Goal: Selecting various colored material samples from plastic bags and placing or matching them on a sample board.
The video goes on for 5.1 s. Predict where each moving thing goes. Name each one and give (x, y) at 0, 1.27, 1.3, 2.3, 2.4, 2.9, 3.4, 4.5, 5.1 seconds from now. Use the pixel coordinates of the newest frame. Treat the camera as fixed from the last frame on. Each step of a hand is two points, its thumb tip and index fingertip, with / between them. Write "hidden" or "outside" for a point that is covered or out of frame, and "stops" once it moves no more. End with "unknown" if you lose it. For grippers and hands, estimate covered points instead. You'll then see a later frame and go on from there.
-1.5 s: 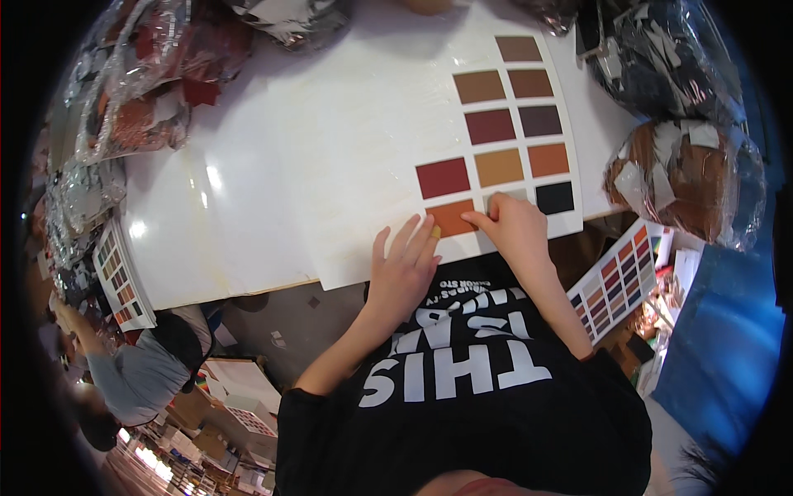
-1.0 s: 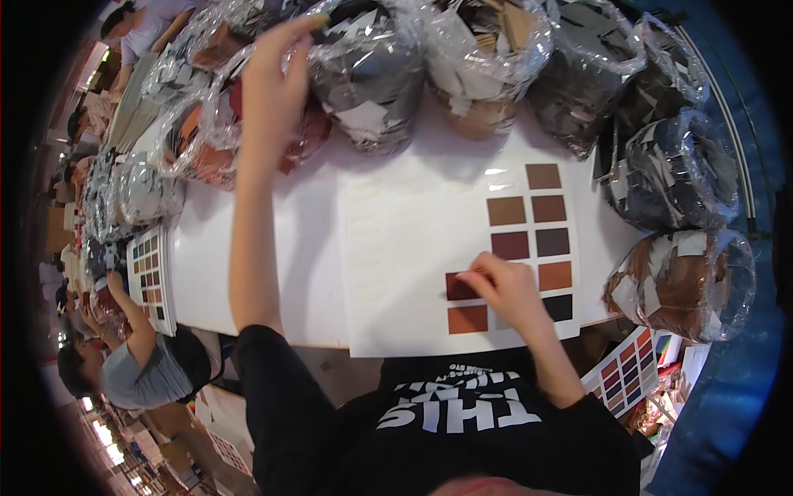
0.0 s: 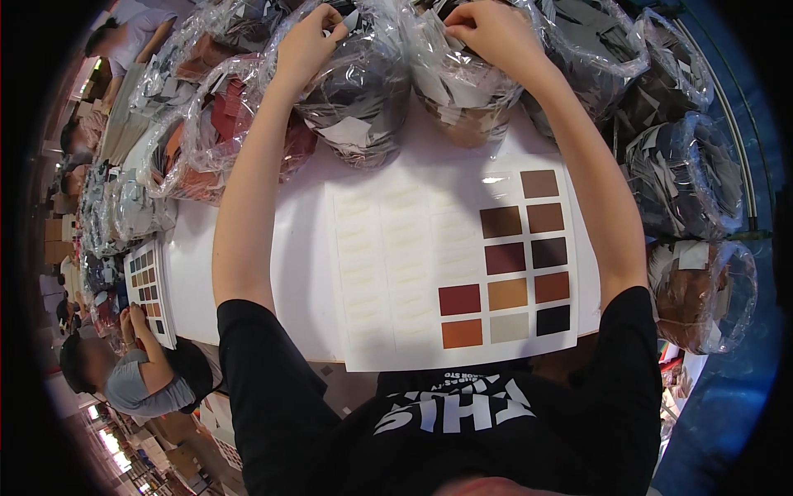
tan swatch: hidden (479, 119) (479, 119) (455, 228) stops
charcoal swatch: (347, 21) (430, 333) (431, 331) (436, 298) (438, 295) (446, 267) (439, 276) (456, 265) (457, 263)
left hand: (340, 28)/(333, 22) (410, 325)/(415, 322) (407, 322)/(415, 320) (420, 286)/(416, 284) (423, 288)/(418, 284) (437, 270)/(433, 266) (424, 274)/(431, 261) (430, 296)/(435, 273) (448, 297)/(452, 273)
right hand: (455, 30)/(455, 28) (521, 76)/(523, 60) (505, 128)/(502, 110) (470, 225)/(481, 231) (469, 226)/(478, 232) (466, 228)/(475, 237) (475, 257)/(486, 246) (476, 264)/(481, 269) (487, 259)/(499, 262)

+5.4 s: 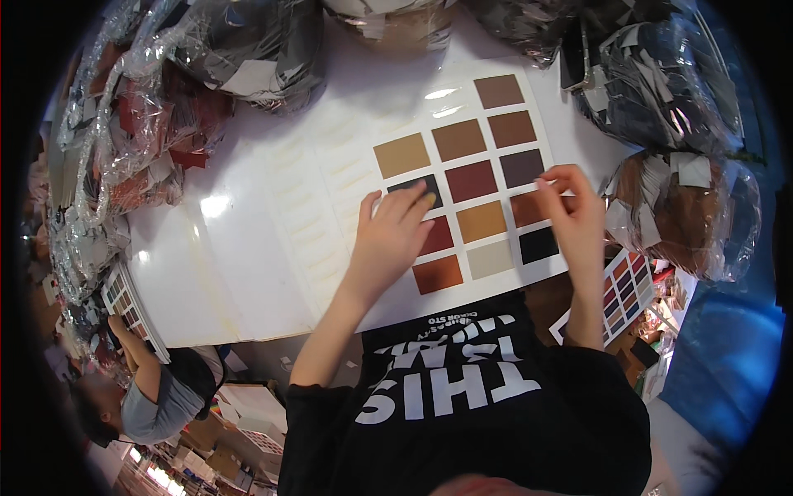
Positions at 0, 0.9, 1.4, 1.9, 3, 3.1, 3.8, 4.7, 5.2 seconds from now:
olive-gray swatch: hidden hidden hidden hidden (534, 142) (529, 131) (451, 119) (461, 109) (461, 109)
gray-green swatch: hidden hidden hidden hidden (480, 231) (480, 221) (452, 157) (425, 143) (393, 122)
left hand: (425, 222)/(430, 198) outside outside outside (451, 225)/(463, 217) (448, 222)/(460, 214) (429, 163)/(433, 153) (395, 156)/(404, 134) (364, 169)/(356, 142)
right hand: (542, 184)/(548, 181) outside outside outside (576, 151)/(566, 130) (567, 137)/(559, 119) (470, 110)/(476, 118) (454, 135)/(458, 122) (418, 119)/(424, 124)

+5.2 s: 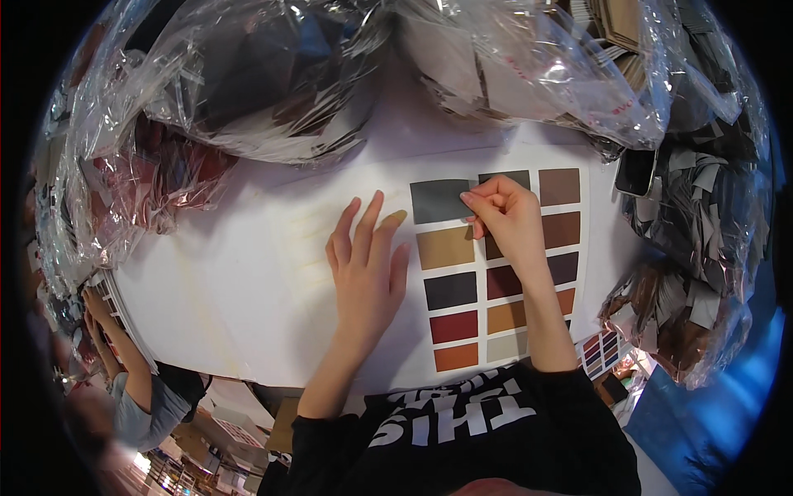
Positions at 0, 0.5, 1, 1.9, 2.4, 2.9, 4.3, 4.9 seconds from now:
dark blue swatch: hidden hidden hidden hidden (743, 293) (394, 302) (373, 317) (377, 306)
left hand: (397, 247)/(392, 218) (419, 251)/(415, 217) (460, 252)/(458, 203) (744, 183)/(753, 168) (740, 286)/(768, 275) (381, 298)/(381, 292) (362, 304)/(356, 305) (354, 299)/(354, 296)
right hand: (465, 196)/(470, 201) (463, 196)/(469, 201) (502, 223)/(522, 220) (651, 385)/(657, 389) (713, 291)/(723, 281) (708, 297)/(724, 283) (410, 249)/(420, 257) (413, 261)/(432, 252)

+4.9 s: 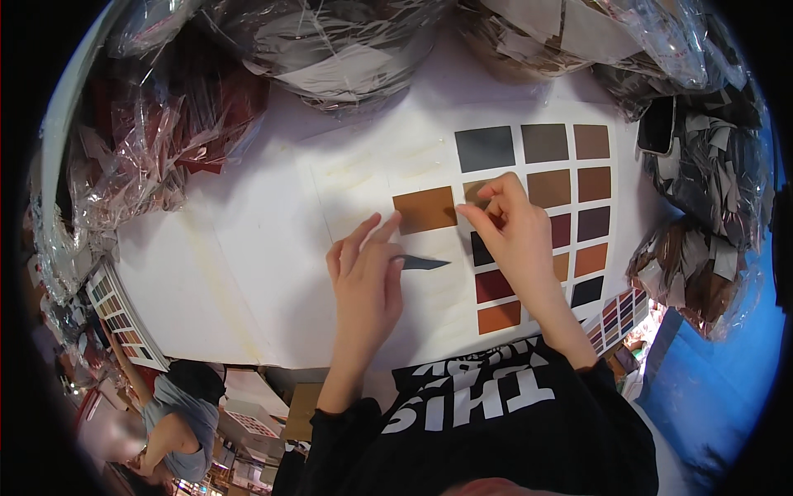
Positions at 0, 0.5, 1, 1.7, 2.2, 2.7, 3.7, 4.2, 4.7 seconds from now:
white sample board: (468, 238) (468, 238) (468, 238) (468, 238) (476, 232) (352, 258) (118, 326) stops
white sample board: hidden hidden hidden hidden hidden hidden hidden (426, 302) (488, 236)
dark blue swatch: (424, 262) (422, 167) (414, 158) (414, 152) (406, 146) (406, 146) (406, 146) hidden hidden
left hand: (396, 256)/(397, 253) (377, 218)/(374, 193) (389, 205)/(388, 174) (441, 195)/(430, 149) (433, 187)/(434, 139) (476, 348)/(490, 310) (395, 306)/(378, 284) (295, 364)/(305, 336) (322, 302)/(311, 276)
right hand: (459, 213)/(477, 203) (442, 159)/(458, 167) (434, 149)/(448, 158) (494, 166)/(513, 166) (598, 214)/(615, 193) (512, 233)/(516, 194) unknown

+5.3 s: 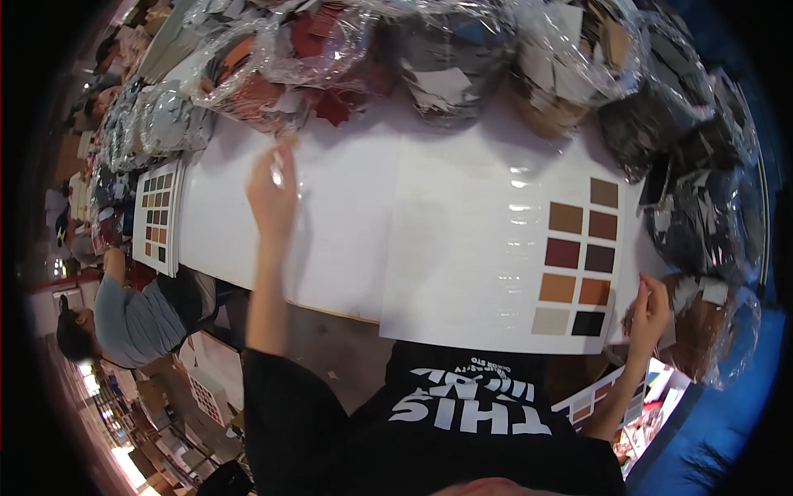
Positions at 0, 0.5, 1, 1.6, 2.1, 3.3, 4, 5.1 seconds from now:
orange swatch: hidden (249, 48) (241, 49) (345, 254) (448, 330) (490, 336) (492, 336) (494, 321)
dark red swatch: hidden hidden (300, 32) (303, 26) (511, 213) (511, 284) stops
left hand: (291, 149)/(290, 140) (238, 48)/(235, 47) (232, 47)/(227, 44) (324, 259)/(319, 253) (423, 324)/(429, 320) (482, 329)/(482, 324) (483, 333)/(482, 327) (480, 314)/(479, 313)
right hand: (642, 288)/(639, 279) (414, 60)/(403, 47) (327, 55)/(318, 56) (322, 54)/(311, 50) (529, 217)/(535, 212) (529, 286)/(533, 291) (532, 287)/(535, 290) (527, 296)/(538, 294)

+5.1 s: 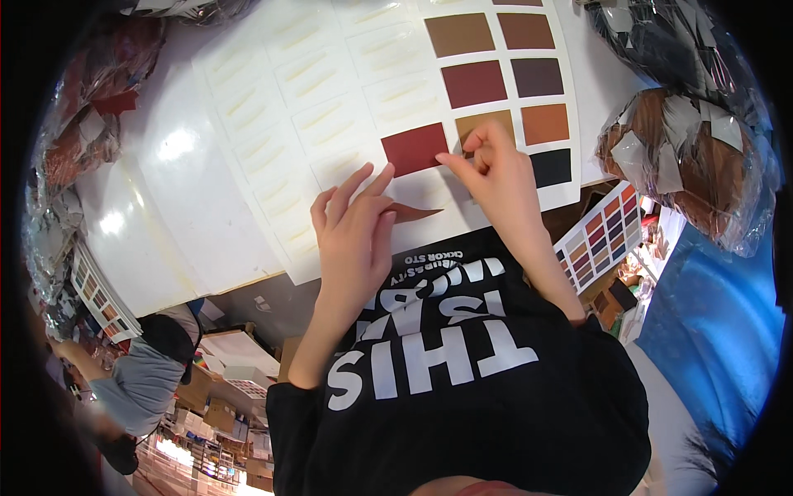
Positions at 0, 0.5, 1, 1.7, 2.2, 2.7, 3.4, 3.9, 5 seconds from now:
orange swatch: (413, 212) (432, 192) (429, 192) (430, 199) stops
tan swatch: hidden hidden hidden hidden hidden hidden hidden (471, 33) (388, 59)
charcoal swatch: hidden hidden hidden hidden hidden hidden hidden (204, 68) (392, 122)
left hand: (389, 210)/(387, 210) (385, 237)/(385, 223) (406, 237)/(410, 210) (207, 49)/(200, 3) unknown
right hand: (449, 158)/(464, 150) (454, 189)/(463, 195) (449, 187)/(458, 194) (451, 141)/(472, 141) (431, 10)/(455, 8) unknown

